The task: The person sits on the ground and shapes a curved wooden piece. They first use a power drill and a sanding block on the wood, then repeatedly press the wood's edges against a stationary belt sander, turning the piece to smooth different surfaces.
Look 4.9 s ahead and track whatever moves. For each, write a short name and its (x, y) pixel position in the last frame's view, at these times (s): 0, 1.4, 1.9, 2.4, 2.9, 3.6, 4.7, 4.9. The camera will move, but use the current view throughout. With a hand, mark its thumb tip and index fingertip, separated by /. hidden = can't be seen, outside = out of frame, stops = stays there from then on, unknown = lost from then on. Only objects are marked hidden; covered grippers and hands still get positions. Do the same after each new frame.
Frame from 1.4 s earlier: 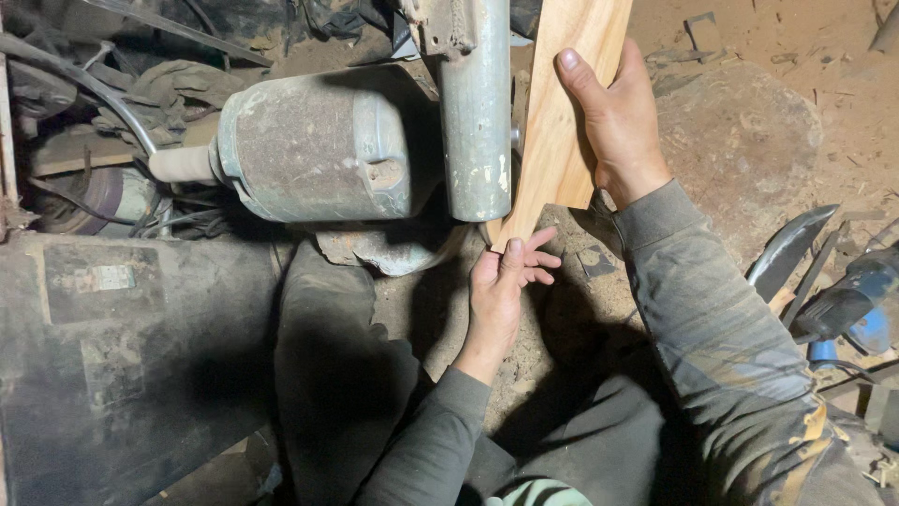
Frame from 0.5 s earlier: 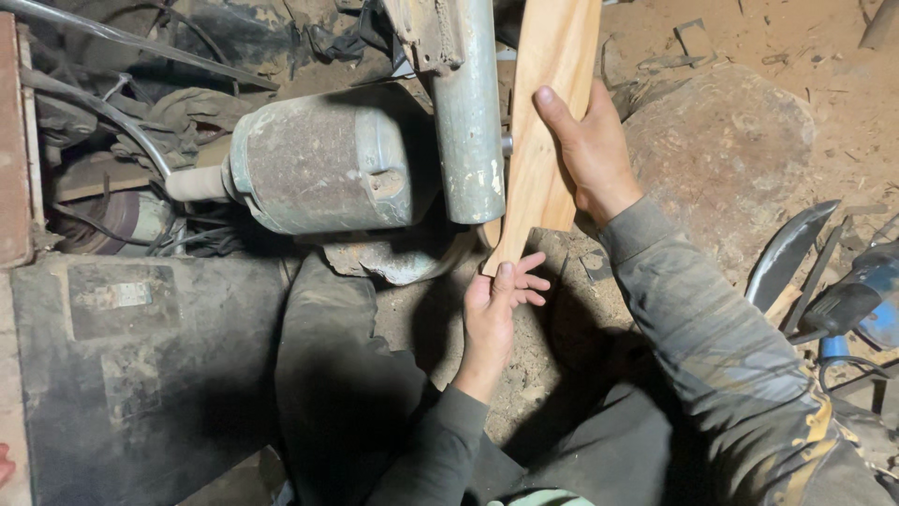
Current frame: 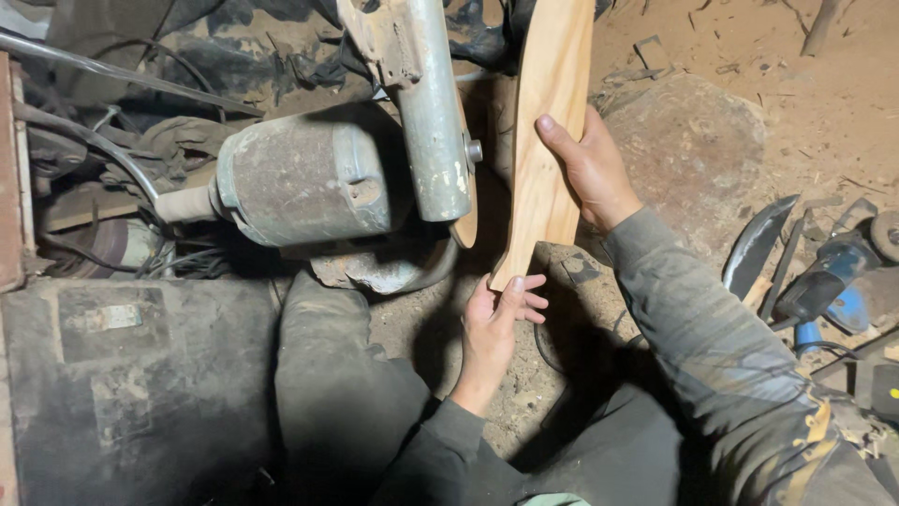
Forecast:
curved wooden knife sheath: (552, 105) (596, 314) (600, 298) (529, 297) (482, 301) (469, 314) (496, 335) (525, 320)
left hand: (515, 277)/(524, 270) (575, 434)/(541, 343) (615, 353)/(580, 309) (551, 312)/(511, 295) (508, 295)/(478, 284) (498, 296)/(470, 285) (525, 324)/(493, 311) (548, 307)/(515, 294)
right hand: (544, 120)/(548, 103) (580, 272)/(566, 297) (685, 289)/(635, 295) (581, 236)/(568, 216) (525, 218)/(513, 197) (500, 223)/(506, 192) (532, 261)/(536, 234) (563, 277)/(556, 252)

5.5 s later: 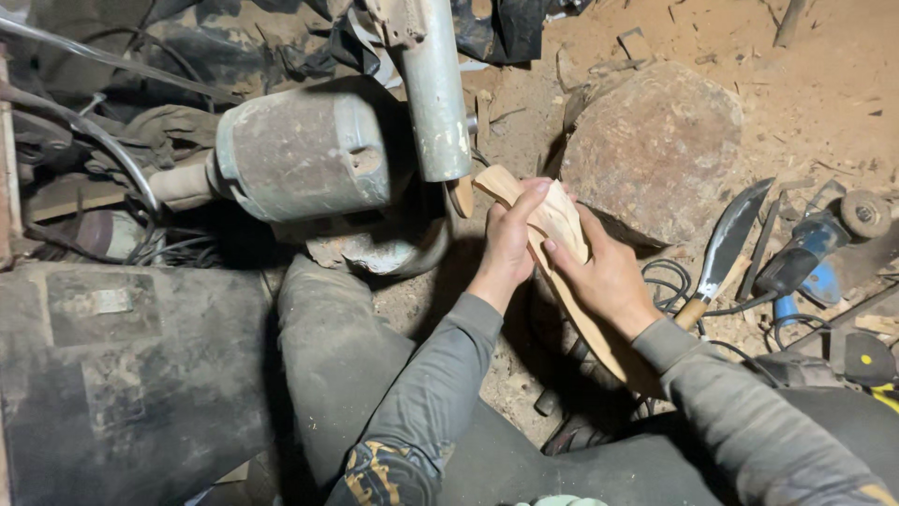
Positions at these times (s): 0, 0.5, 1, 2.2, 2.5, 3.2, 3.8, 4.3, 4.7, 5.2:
curved wooden knife sheath: (579, 281) (607, 232) (603, 240) (601, 259) (599, 265) (652, 175) (602, 244) (621, 240) (618, 214) (642, 144)
left hand: (541, 186)/(550, 177) (539, 161)/(552, 147) (536, 156)/(554, 144) (534, 159)/(555, 155) (532, 160)/(553, 154) (528, 141)/(531, 119) (530, 156)/(550, 146) (530, 161)/(548, 150) (584, 197)/(567, 172) (561, 160)/(567, 140)
right hand: (549, 246)/(573, 203) (571, 209)/(576, 161) (562, 211)/(577, 153) (556, 212)/(582, 174) (550, 217)/(581, 178) (576, 170)/(570, 124) (560, 206)/(580, 171) (566, 209)/(576, 165) (604, 221)/(575, 159) (602, 175)/(602, 118)

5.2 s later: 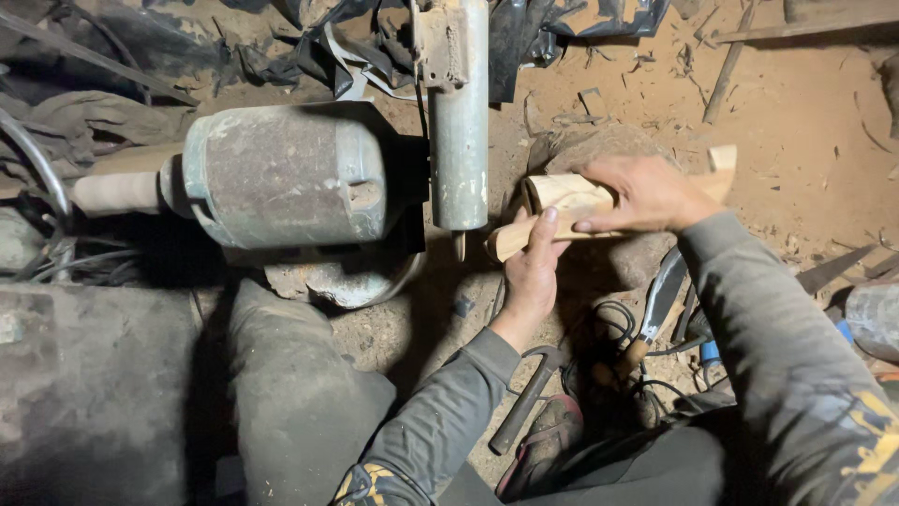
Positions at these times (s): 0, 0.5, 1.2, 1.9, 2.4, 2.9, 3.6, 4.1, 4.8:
curved wooden knife sheath: (618, 204) (592, 176) (620, 238) (597, 272) (614, 267) (616, 193) (662, 237) (683, 309) (652, 295)
left hand: (546, 211)/(548, 191) (519, 199)/(516, 179) (514, 205)/(527, 198) (512, 204)/(525, 204) (509, 212)/(520, 211) (505, 208)/(502, 190) (596, 335)/(574, 266) (594, 437)/(584, 374) (479, 391)/(469, 348)
right hand: (579, 227)/(580, 174) (553, 207)/(547, 157) (554, 229)/(569, 199) (548, 240)/(588, 228) (551, 242)/(584, 231) (551, 218)/(553, 176) (644, 278)/(619, 198) (636, 355)/(646, 276) (799, 273)/(760, 244)

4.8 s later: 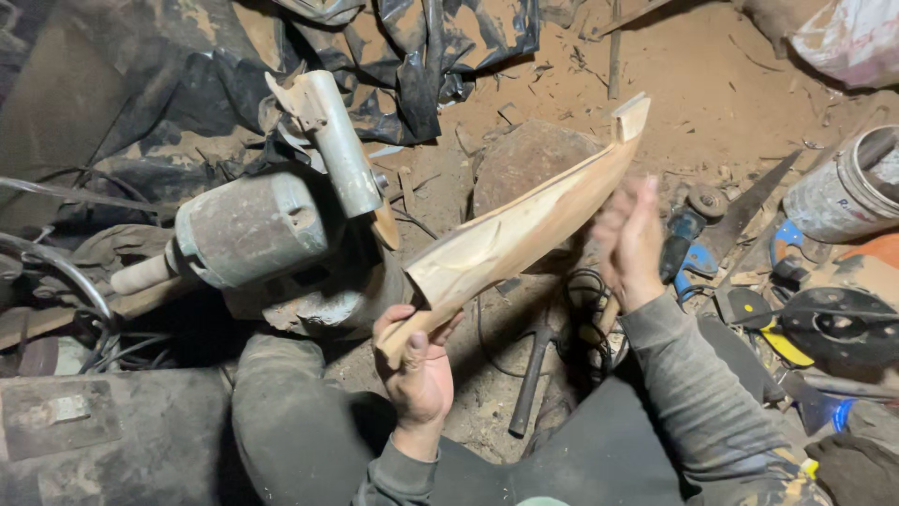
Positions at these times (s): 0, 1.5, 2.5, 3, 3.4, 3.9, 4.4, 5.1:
curved wooden knife sheath: (527, 228) (538, 285) (353, 332) (325, 330) (308, 327) (306, 325) (304, 323) (306, 337)
left hand: (420, 336)/(411, 311) (483, 458)/(485, 362) (329, 352)/(330, 331) (310, 349)/(303, 329) (293, 344)/(289, 322) (287, 340)/(285, 319) (281, 337)/(281, 316) (298, 352)/(276, 331)
right hand: (650, 182)/(627, 173) (573, 199)/(550, 210) (454, 221)/(444, 234) (427, 211)/(435, 227) (419, 210)/(425, 228) (418, 215)/(428, 230) (417, 218)/(431, 238) (441, 233)/(444, 251)

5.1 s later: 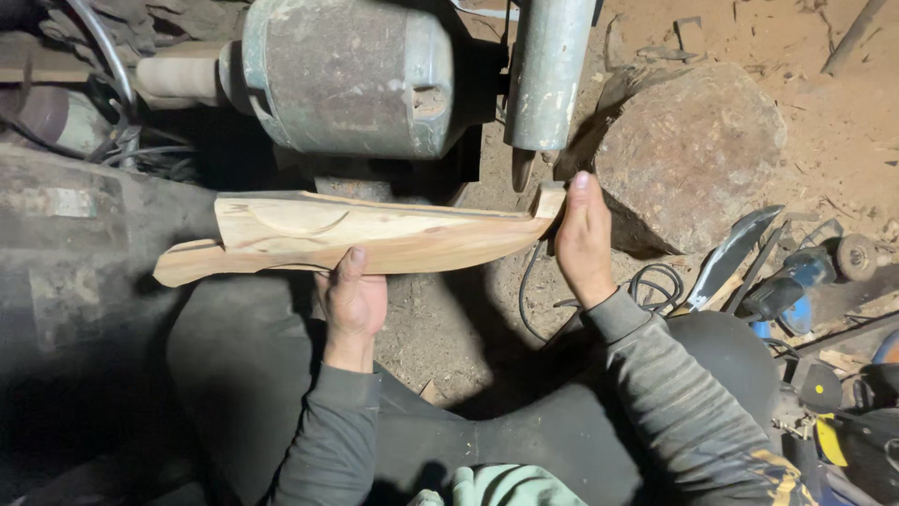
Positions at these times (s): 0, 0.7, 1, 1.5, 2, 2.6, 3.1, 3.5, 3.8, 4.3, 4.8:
curved wooden knife sheath: (368, 236) (362, 215) (360, 213) (421, 263) (548, 335) (557, 308) (558, 304) (559, 316) (560, 319) (572, 329) (565, 309)
left hand: (356, 252)/(333, 210) (344, 228)/(331, 192) (338, 224)/(333, 187) (384, 286)/(391, 249) (521, 340)/(544, 315) (566, 325)/(576, 305) (562, 327)/(576, 305) (563, 338)/(578, 317) (568, 347)/(575, 323) (580, 358)/(589, 331) (572, 335)/(586, 312)
right hand: (581, 179)/(565, 197) (571, 146)/(560, 170) (569, 150)/(558, 176) (598, 186)/(570, 195) (571, 143)/(570, 158) (553, 110)/(560, 125) (551, 110)/(562, 123) (550, 121)/(562, 132) (558, 132)/(562, 147) (582, 157)/(566, 178) (553, 130)/(558, 161)

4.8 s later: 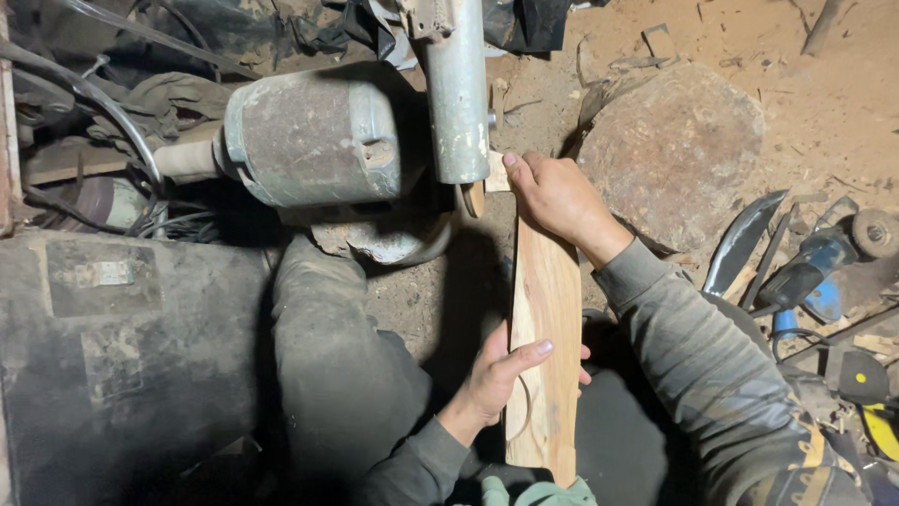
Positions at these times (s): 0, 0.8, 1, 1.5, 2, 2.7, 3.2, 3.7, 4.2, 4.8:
curved wooden knife sheath: (545, 320) (538, 321) (542, 319) (563, 346) (539, 323) (645, 250) (598, 242) (603, 262) (615, 248) (617, 252)
left hand: (547, 344)/(566, 321) (538, 343)/(560, 320) (541, 347)/(561, 321) (576, 386)/(568, 349) (537, 344)/(557, 321) (615, 291)/(629, 256) (611, 238)/(616, 199) (548, 225)/(553, 204) stops
right hand: (510, 156)/(525, 182) (508, 154)/(526, 182) (511, 156)/(526, 182) (565, 185)/(539, 198) (509, 155)/(526, 180) (653, 215)/(661, 173) (609, 293)/(635, 219) (587, 229)/(615, 253) (589, 220)/(623, 235) (589, 224)/(625, 239)

